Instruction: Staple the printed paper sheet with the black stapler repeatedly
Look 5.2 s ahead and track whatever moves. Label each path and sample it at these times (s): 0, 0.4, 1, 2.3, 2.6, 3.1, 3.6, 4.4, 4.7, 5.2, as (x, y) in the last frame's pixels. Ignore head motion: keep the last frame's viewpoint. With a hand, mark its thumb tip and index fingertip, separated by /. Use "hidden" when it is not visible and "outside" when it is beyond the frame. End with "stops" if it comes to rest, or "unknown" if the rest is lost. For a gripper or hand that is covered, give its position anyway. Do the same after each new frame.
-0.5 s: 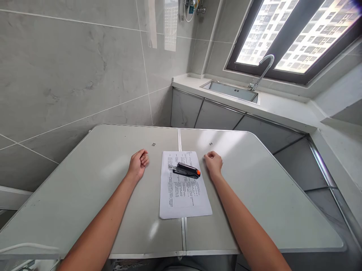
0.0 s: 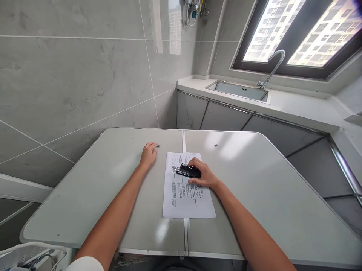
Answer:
black stapler with orange button: (189, 172) (188, 168) (188, 169) (189, 170) (189, 171) (188, 171) (189, 170) (182, 174) (183, 173) (207, 155)
small metal staple strip: (158, 146) hidden hidden (174, 167) (174, 168) (172, 167) hidden hidden hidden hidden
left hand: (155, 150)/(158, 145) (156, 154)/(159, 154) (165, 157)/(168, 155) (175, 169)/(176, 168) (175, 169)/(176, 167) (173, 168)/(174, 166) (169, 168)/(172, 169) (174, 171)/(173, 172) (175, 169)/(173, 173) (182, 174)/(179, 158)
right hand: (189, 177)/(189, 168) (187, 171)/(186, 164) (187, 171)/(186, 165) (187, 173)/(186, 167) (187, 173)/(186, 167) (187, 173)/(186, 166) (187, 173)/(186, 166) (185, 176)/(179, 169) (185, 175)/(179, 168) (209, 156)/(206, 149)

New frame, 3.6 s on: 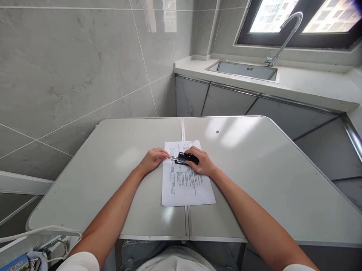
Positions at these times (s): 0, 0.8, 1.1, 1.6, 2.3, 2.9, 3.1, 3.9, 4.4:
black stapler with orange button: (187, 159) (180, 163) (180, 162) (206, 142) (203, 146) stops
printed paper sheet: (187, 173) (187, 173) (187, 173) (186, 173) (182, 174) (179, 178) stops
left hand: (167, 157)/(170, 159) (172, 160)/(171, 162) (173, 158)/(171, 163) (181, 163)/(177, 146) (178, 165)/(177, 150) (176, 169)/(177, 154) stops
right hand: (186, 161)/(184, 155) (184, 165)/(176, 158) (183, 164)/(177, 157) (209, 143)/(205, 136) (205, 146)/(199, 140) (207, 144)/(198, 139) stops

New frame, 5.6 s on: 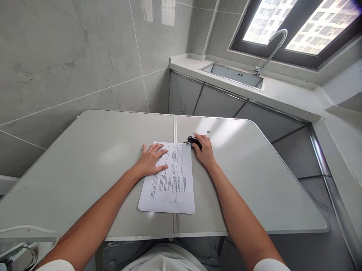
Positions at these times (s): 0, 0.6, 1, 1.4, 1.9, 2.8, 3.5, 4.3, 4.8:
black stapler with orange button: (195, 142) (203, 140) (177, 157) (177, 164) (211, 169) (214, 173) stops
printed paper sheet: (169, 176) (169, 176) (169, 176) (177, 174) (211, 178) stops
left hand: (167, 166)/(168, 152) (167, 166)/(168, 151) (151, 143)/(153, 149) (139, 138)/(132, 149) (143, 139)/(135, 150) (124, 132)/(134, 130) (118, 131)/(134, 125) (121, 132)/(133, 128) (124, 132)/(135, 128)
right hand: (195, 144)/(192, 135) (202, 142)/(205, 140) (176, 160)/(180, 159) (179, 169)/(179, 166) (210, 172)/(211, 169) (235, 143)/(243, 152) (235, 143)/(241, 151) stops

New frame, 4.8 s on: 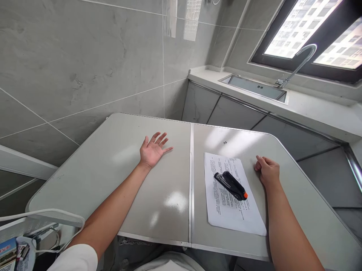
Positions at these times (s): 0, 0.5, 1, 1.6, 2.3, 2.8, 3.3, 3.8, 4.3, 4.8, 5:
black stapler with orange button: (231, 185) (231, 185) (231, 185) (231, 185) (229, 185) (222, 186) (216, 187) (208, 186) (189, 185) (167, 182) (164, 181)
printed paper sheet: (231, 191) (231, 191) (231, 191) (231, 191) (229, 192) (221, 192) (215, 194) (207, 192) (188, 191) (166, 189) (162, 188)
left hand: (148, 135)/(158, 132) (151, 135)/(162, 133) (154, 136)/(165, 135) (155, 136)/(165, 135) (156, 137)/(167, 136) (158, 138)/(168, 138) (159, 139)/(169, 139) (161, 139)/(170, 141) (165, 142)/(162, 151) (134, 132)/(133, 146) (128, 132)/(129, 145)
right hand: (256, 156)/(261, 166) (255, 156)/(262, 166) (249, 157)/(252, 165) (229, 163)/(225, 161) (216, 168)/(209, 160) (208, 168)/(200, 161) (202, 170)/(194, 161) (196, 167)/(188, 159) (180, 167)/(173, 159) (160, 165)/(155, 158) (157, 164)/(153, 156)

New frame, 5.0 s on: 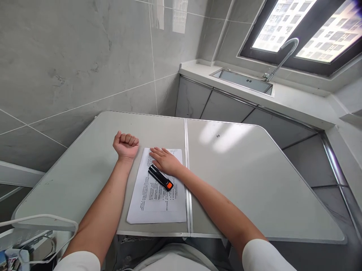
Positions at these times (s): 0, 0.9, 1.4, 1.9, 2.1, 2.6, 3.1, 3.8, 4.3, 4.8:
small metal staple strip: (218, 136) (218, 137) (214, 137) (160, 131) stops
left hand: (120, 131)/(122, 144) (127, 132)/(127, 144) (128, 132)/(128, 145) stops
right hand: (153, 162)/(148, 154) (218, 137)/(217, 135) (215, 135)/(214, 135) (162, 133)/(160, 132) (163, 133)/(160, 132) (205, 146)/(202, 147) (215, 146)/(213, 148) (215, 146)/(213, 149) (215, 146)/(213, 149) (210, 147)/(205, 146)

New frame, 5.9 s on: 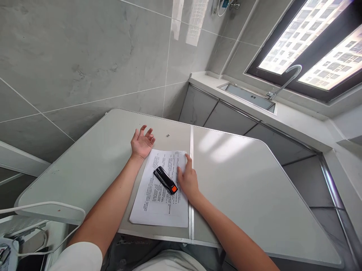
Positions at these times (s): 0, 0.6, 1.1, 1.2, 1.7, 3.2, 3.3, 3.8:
black stapler with orange button: (166, 180) (183, 178) (192, 176) (192, 176) (189, 173) (193, 165) stops
printed paper sheet: (163, 187) (183, 184) (192, 184) stops
left hand: (138, 128)/(145, 126) (141, 129)/(146, 130) (163, 142)/(163, 148) (170, 147)/(171, 150) (174, 162)/(180, 162) (183, 172)/(181, 166) stops
right hand: (181, 167)/(184, 156) (198, 166)/(196, 167) (208, 163)/(207, 165) (212, 161)/(211, 164) (192, 187)/(193, 177) (212, 167)/(217, 176) (212, 168)/(218, 177) (210, 165)/(211, 172)

